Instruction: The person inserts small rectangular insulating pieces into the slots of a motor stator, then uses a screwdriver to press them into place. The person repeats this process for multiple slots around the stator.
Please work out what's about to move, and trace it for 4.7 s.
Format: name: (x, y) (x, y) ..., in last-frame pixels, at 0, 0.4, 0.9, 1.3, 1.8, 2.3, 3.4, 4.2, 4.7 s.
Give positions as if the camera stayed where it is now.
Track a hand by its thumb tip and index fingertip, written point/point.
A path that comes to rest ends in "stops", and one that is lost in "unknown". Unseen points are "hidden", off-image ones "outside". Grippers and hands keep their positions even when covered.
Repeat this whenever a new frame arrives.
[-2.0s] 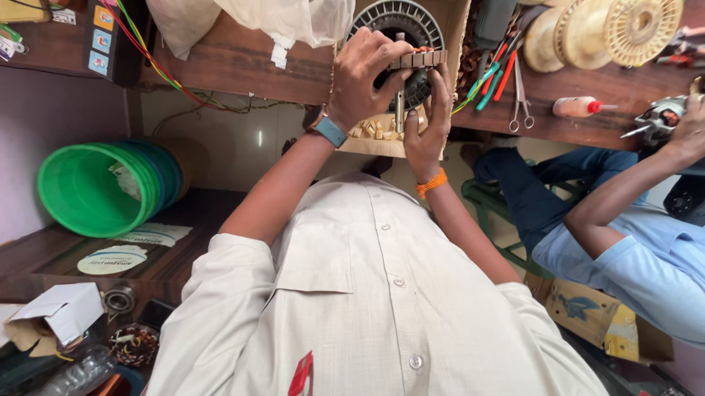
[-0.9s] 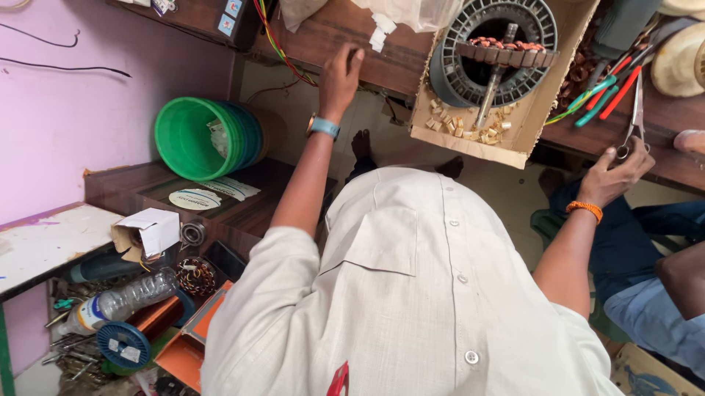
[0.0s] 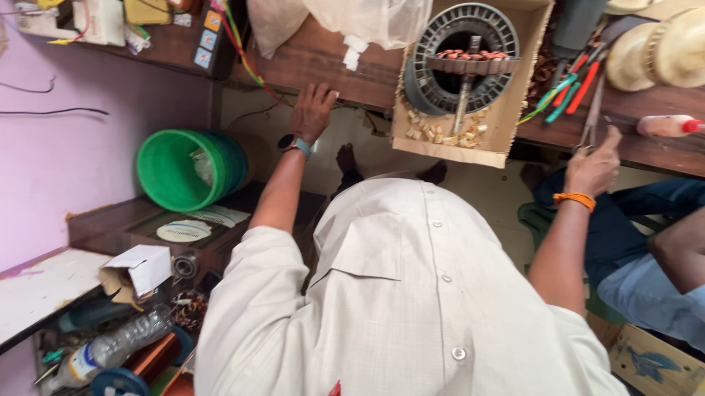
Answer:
metal scissors: (593, 117) (588, 135) (486, 142) (480, 146) (481, 151) (588, 140) (642, 120) stops
small white insulating piece: hidden (315, 51) (477, 100) (478, 103) (480, 103) (432, 115) (420, 141) (412, 125) (427, 121)
left hand: (333, 94)/(334, 88) (313, 51)/(312, 39) (474, 92)/(477, 90) (478, 95)/(479, 94) (482, 92)/(483, 93) (425, 118)/(432, 109) (416, 135)/(418, 132) (412, 124)/(407, 122) (431, 125)/(428, 118)
right hand: (586, 148)/(616, 122) (559, 161)/(569, 145) (463, 204)/(450, 168) (460, 206)/(449, 175) (460, 204)/(452, 184) (566, 161)/(584, 161) (428, 147)/(439, 144) (421, 128)/(429, 116) (430, 124)/(441, 110)

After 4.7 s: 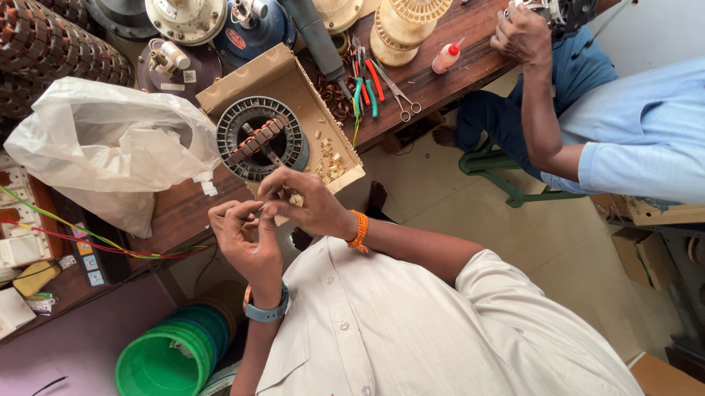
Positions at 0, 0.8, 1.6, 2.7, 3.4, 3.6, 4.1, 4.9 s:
copper-wound stator with shaft: (256, 142) (256, 142) (256, 142) (256, 142) (256, 142) (256, 142) (256, 142) (261, 124)
small white insulating piece: (262, 208) (260, 223) hidden (254, 239) (244, 238) (248, 233) (285, 198) (291, 149)
left hand: (267, 207)/(261, 205) (256, 226)/(253, 223) (248, 226)/(246, 227) (257, 241)/(244, 229) (246, 238)/(241, 237) (250, 233)/(244, 235) (278, 203)/(279, 196) (268, 139)/(253, 115)
right hand: (265, 208)/(264, 193) (269, 227)/(268, 223) (259, 231)/(256, 220) (262, 230)/(262, 231) (254, 230)/(251, 232) (252, 231)/(250, 233) (292, 189)/(288, 189) (297, 141)/(296, 141)

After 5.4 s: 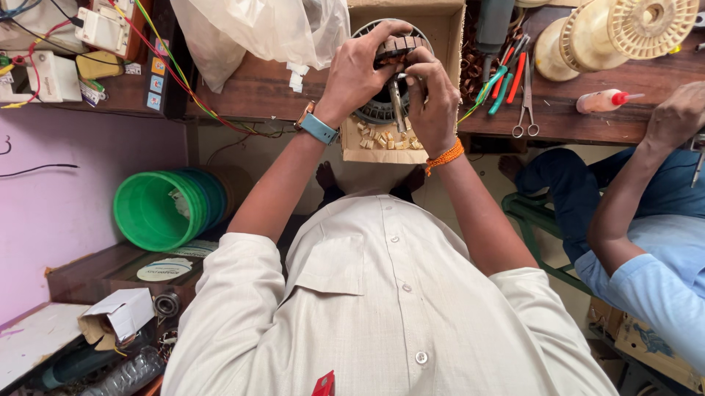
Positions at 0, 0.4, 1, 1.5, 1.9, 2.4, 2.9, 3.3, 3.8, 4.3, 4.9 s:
copper-wound stator with shaft: (395, 48) (390, 51) (389, 59) (395, 53) (390, 52) (398, 50) (410, 59) (421, 54) (425, 54) (430, 48) (430, 46)
small white insulating piece: (402, 76) (401, 81) (395, 92) (430, 60) (408, 57) (414, 57) (416, 59) (431, 53) (428, 53) (419, 57) (418, 55)
left hand: (397, 62)/(404, 28) (393, 63)/(402, 33) (385, 74)/(395, 55) (396, 72)/(395, 50) (397, 71)/(391, 50) (409, 68)/(405, 43) (424, 66)/(408, 60) (434, 58)/(426, 57) (433, 58)/(423, 60) (433, 58)/(420, 59) (441, 54)/(431, 49)
right hand: (412, 73)/(411, 70) (411, 76)/(412, 74) (401, 90)/(405, 88) (435, 59)/(438, 58) (416, 57)/(419, 53) (420, 57)/(421, 52) (426, 60)/(425, 57) (440, 50)/(440, 49) (439, 54)/(436, 52) (426, 57)/(423, 56) (433, 56)/(424, 55)

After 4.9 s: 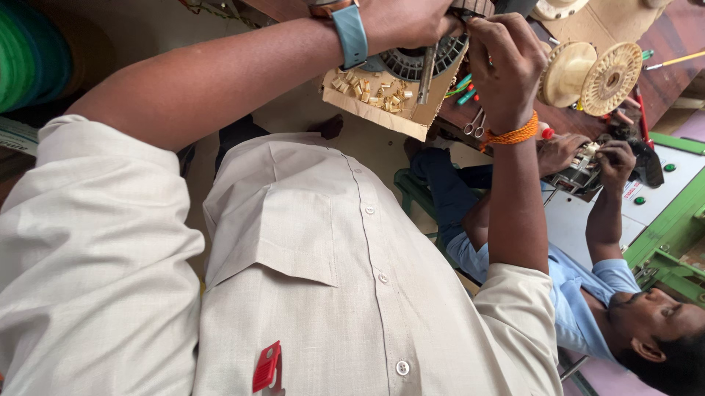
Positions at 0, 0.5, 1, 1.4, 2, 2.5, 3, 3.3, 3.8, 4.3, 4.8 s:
copper-wound stator with shaft: (455, 7) outside outside (445, 5) (450, 10) (436, 1) (436, 8) (441, 9) (452, 14) outside outside
small white insulating piece: (465, 18) (467, 15) (455, 12) (458, 18) (458, 18) (457, 19) (449, 20) (456, 20) hidden hidden hidden
left hand: (461, 23)/(450, 10) (456, 16)/outside (440, 21)/outside (445, 27)/(444, 4) (449, 30)/(448, 11) (444, 21)/outside (438, 29)/outside (441, 25)/(442, 6) (448, 28)/(445, 9) (456, 21)/(449, 4) (450, 14)/outside
right hand: (476, 27)/(474, 22) (475, 22)/(480, 17) (462, 20)/(468, 13) (469, 32)/(467, 22) (472, 37)/(469, 28) (468, 23)/(472, 22) (453, 32)/(462, 24) (466, 40)/(468, 24) (472, 50)/(477, 25) (476, 26)/(473, 2) (472, 28)/outside

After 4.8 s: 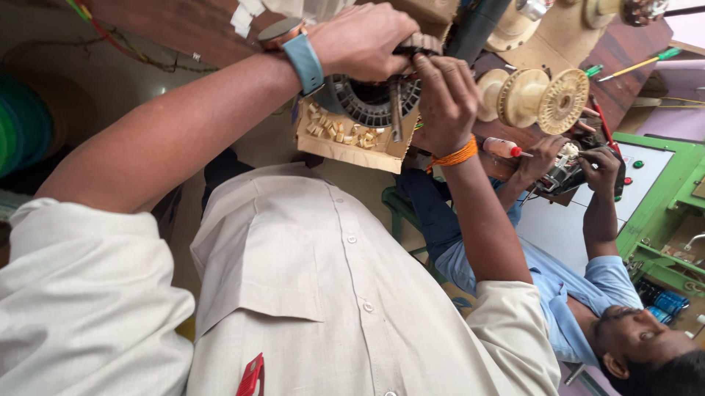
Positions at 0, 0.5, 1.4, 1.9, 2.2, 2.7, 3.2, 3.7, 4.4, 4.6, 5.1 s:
copper-wound stator with shaft: (408, 46) (389, 90) (388, 96) (387, 96) (387, 96) (401, 97) (392, 94) (390, 90) (391, 92) (397, 92) (398, 90)
small white insulating piece: hidden hidden hidden hidden hidden hidden hidden hidden (456, 181) (462, 164) (465, 135)
left hand: (407, 65)/(399, 44) (381, 112)/(404, 73) (379, 107)/(389, 78) (379, 103)/(384, 77) (377, 104)/(386, 78) (391, 109)/(406, 87) (367, 91)/(402, 53) (364, 90)/(396, 61) (368, 105)/(396, 72) (371, 106)/(394, 76) (336, 88)/(375, 90)
right hand: (426, 78)/(422, 56) (393, 109)/(420, 77) (381, 110)/(400, 77) (378, 106)/(398, 75) (384, 116)/(405, 77) (422, 113)/(423, 106) (393, 111)/(384, 106) (392, 110)/(384, 108) (460, 183)/(457, 182) (467, 158)/(464, 160) (467, 132)/(466, 138)

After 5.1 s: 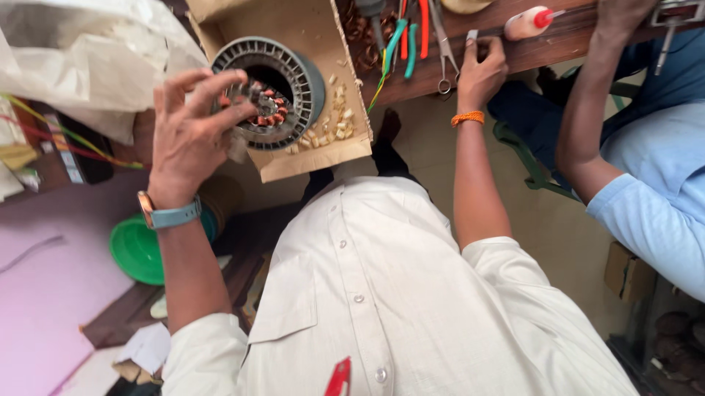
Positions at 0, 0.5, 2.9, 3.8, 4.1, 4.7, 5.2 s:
copper-wound stator with shaft: (249, 105) (237, 103) (229, 105) hidden hidden hidden hidden
left hand: (224, 131)/(246, 112) (196, 116)/(166, 87) unknown
right hand: (471, 31)/(477, 37) (472, 24)/(479, 38) (368, 156)/(380, 150) (463, 247)/(458, 253) (447, 255)/(443, 261) (409, 268)/(409, 273) (404, 269)/(404, 274)

